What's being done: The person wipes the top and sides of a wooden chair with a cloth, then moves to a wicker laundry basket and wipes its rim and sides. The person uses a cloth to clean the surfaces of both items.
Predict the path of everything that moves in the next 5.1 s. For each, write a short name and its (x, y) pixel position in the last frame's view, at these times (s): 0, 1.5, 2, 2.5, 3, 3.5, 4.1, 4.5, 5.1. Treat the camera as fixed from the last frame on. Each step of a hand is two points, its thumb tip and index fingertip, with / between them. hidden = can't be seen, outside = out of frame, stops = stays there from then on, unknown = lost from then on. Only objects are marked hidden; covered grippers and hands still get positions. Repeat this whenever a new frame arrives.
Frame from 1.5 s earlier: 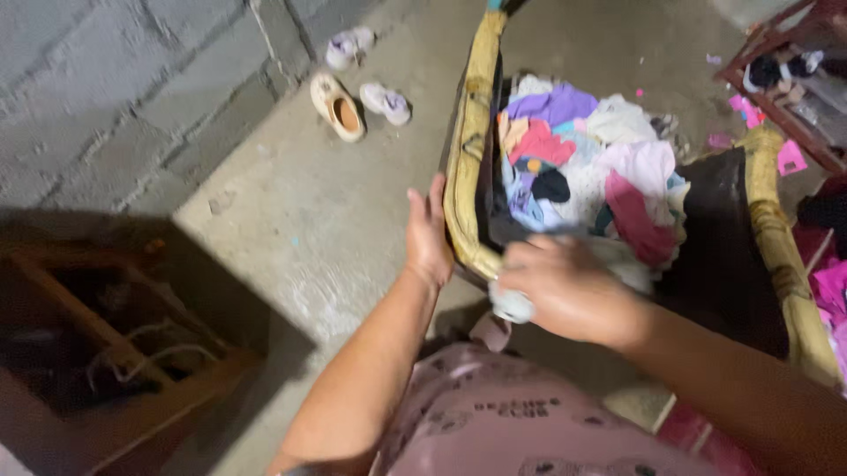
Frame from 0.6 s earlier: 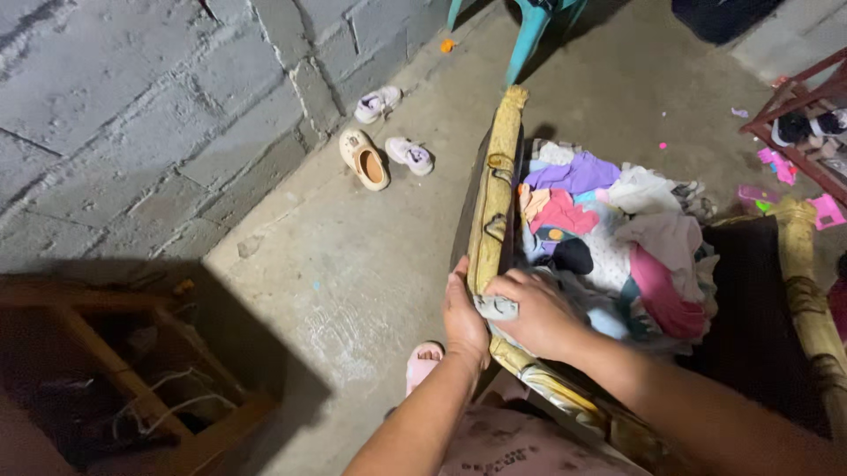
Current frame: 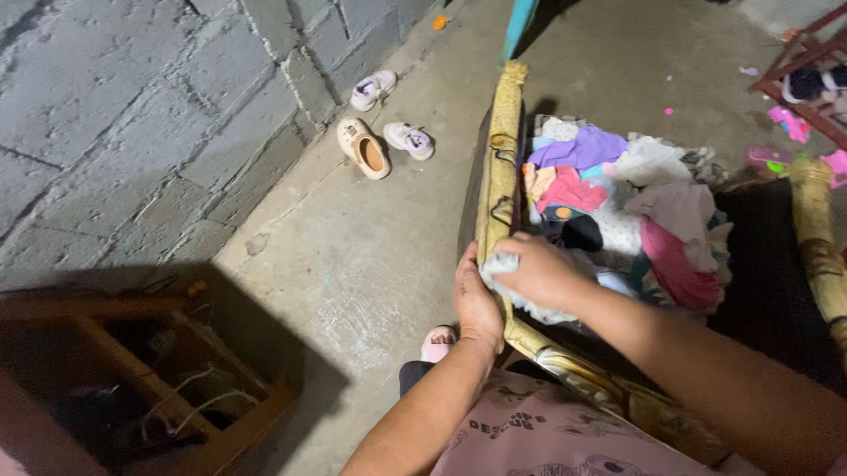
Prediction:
light gray cleaning cloth: (513, 280) (540, 354) outside outside outside outside outside outside outside
left hand: (467, 263)/(478, 245) (476, 245)/(477, 229) (587, 308)/(583, 283) outside outside outside/(845, 382) (778, 250)/(791, 262) (766, 244)/(768, 249) (842, 267)/(794, 244)
right hand: (493, 269)/(498, 250) (551, 374)/(542, 329) outside outside outside outside outside outside (843, 192)/outside

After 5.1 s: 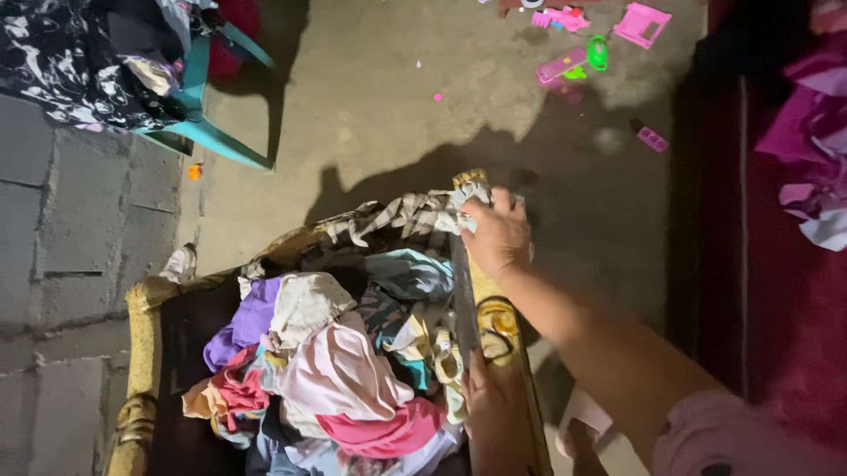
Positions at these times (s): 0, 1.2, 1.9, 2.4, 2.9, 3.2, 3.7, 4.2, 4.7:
light gray cleaning cloth: (470, 206) (478, 223) (459, 217) (519, 380) (470, 223) (482, 287) (504, 363) (486, 205) (474, 179)
left hand: (487, 337)/(455, 320) (474, 349)/(453, 333) (474, 334)/(446, 318) (532, 471)/(500, 401) (467, 227)/(454, 206) (500, 337)/(470, 298) (536, 417)/(495, 368) (498, 215)/(479, 187) (470, 215)/(470, 188)
right hand: (461, 234)/(462, 212) (444, 264)/(454, 247) (452, 250)/(453, 233) outside/(480, 423) (457, 242)/(453, 230) (471, 361)/(470, 313) (490, 442)/(474, 396) (457, 246)/(457, 202) (455, 215)/(457, 200)

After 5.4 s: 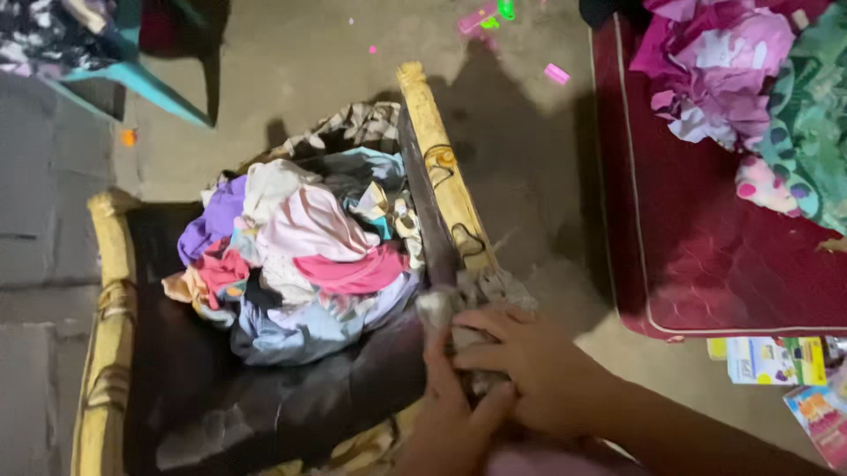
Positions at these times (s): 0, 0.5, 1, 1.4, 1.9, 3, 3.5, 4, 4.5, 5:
light gray cleaning cloth: (474, 309) (444, 245) (446, 187) (462, 261) (449, 182) (483, 418) (365, 459) (334, 466) outside (312, 469)
left hand: (499, 395)/(449, 331) (480, 258)/(463, 228) (473, 219)/(471, 200) (492, 284)/(472, 253) (462, 172)/(440, 147) (366, 426)/(343, 389) outside outside outside outside
right hand: (495, 393)/(462, 360) (458, 280)/(450, 249) (476, 223)/(478, 201) (490, 286)/(484, 261) (463, 175)/(463, 153) (493, 434)/(457, 381) (359, 475)/(321, 440) (333, 470)/(311, 469) outside outside

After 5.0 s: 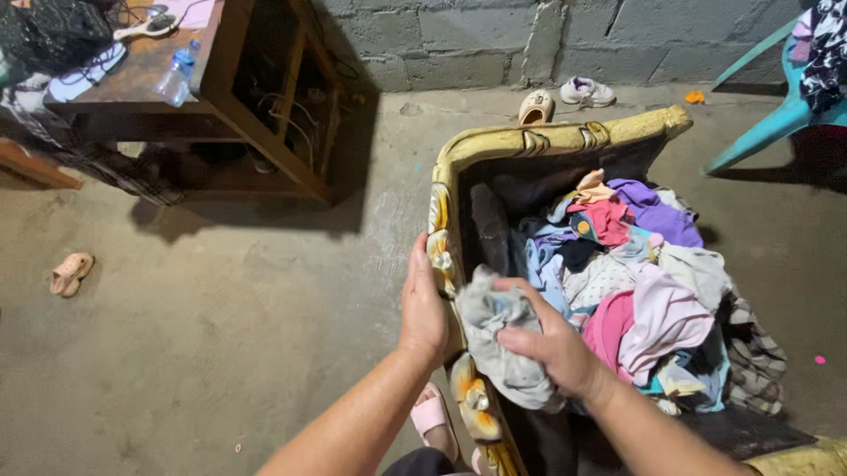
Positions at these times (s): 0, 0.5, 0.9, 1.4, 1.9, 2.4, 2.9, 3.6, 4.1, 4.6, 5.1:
light gray cleaning cloth: (506, 338) (457, 197) (531, 404) (479, 279) (485, 255) (479, 267) (472, 209) (485, 201) (469, 142) (487, 248) (493, 298)
left hand: (418, 257)/(432, 234) (419, 249)/(420, 227) (431, 257)/(432, 233) (422, 271)/(418, 249) (433, 284)/(426, 266) (428, 288)/(430, 274) (430, 286)/(438, 269) (436, 261)/(442, 247) (433, 267)/(437, 251) (425, 277)/(430, 260) (426, 277)/(434, 262)
right hand: (495, 346)/(488, 298) (459, 159)/(456, 164) (514, 343)/(507, 327) (476, 317)/(496, 269) (473, 282)/(482, 242) (473, 260)/(470, 234) (468, 194)/(466, 185) (488, 190)/(477, 175) (463, 144)/(467, 122) (475, 280)/(490, 248) (489, 319)/(494, 285)

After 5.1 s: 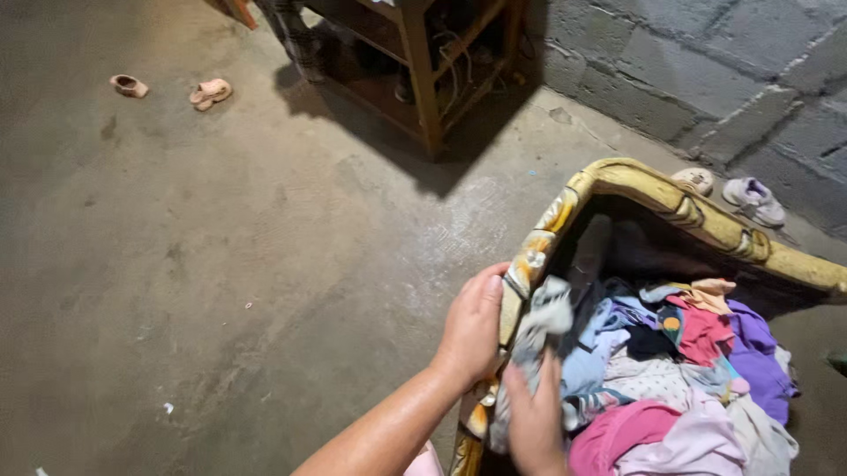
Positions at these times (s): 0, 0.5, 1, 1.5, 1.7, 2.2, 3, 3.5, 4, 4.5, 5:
light gray cleaning cloth: (537, 338) (585, 237) (606, 203) (647, 151) (648, 160) (612, 177) (716, 98) (698, 104) (608, 185) (743, 36) (788, 95)
left hand: (494, 283)/(507, 274) (499, 277)/(507, 268) (553, 186)/(560, 184) (603, 108)/(596, 117) (617, 99)/(611, 107) (640, 37)/(634, 50) (644, 42)/(636, 53) (638, 46)/(631, 55) (631, 48)/(624, 67) (636, 35)/(630, 48) (635, 39)/(632, 52)
right hand: (523, 355)/(544, 328) (575, 227)/(591, 224) (587, 203)/(607, 209) (624, 148)/(639, 157) (621, 162)/(634, 165) (604, 187)/(619, 169) (685, 112)/(700, 110) (679, 119)/(690, 114) (617, 165)/(645, 138) (732, 18)/(748, 15) (817, 47)/(826, 55)

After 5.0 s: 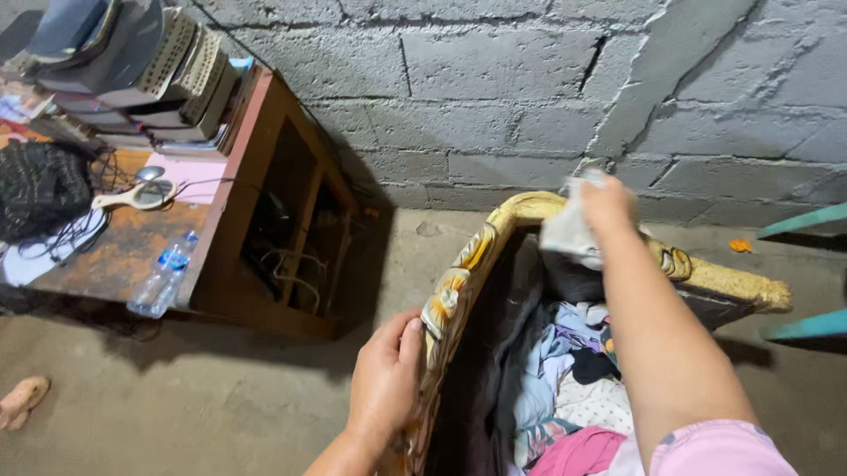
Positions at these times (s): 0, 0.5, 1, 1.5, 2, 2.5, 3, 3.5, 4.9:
light gray cleaning cloth: (576, 225) (472, 406) (484, 401) outside outside outside outside outside outside
left hand: (416, 321)/(423, 314) (414, 344)/(417, 334) outside/(405, 450) outside outside outside outside stops
right hand: (574, 185)/(584, 182) (455, 405)/(466, 382) (466, 415)/(486, 383) outside outside outside outside outside outside

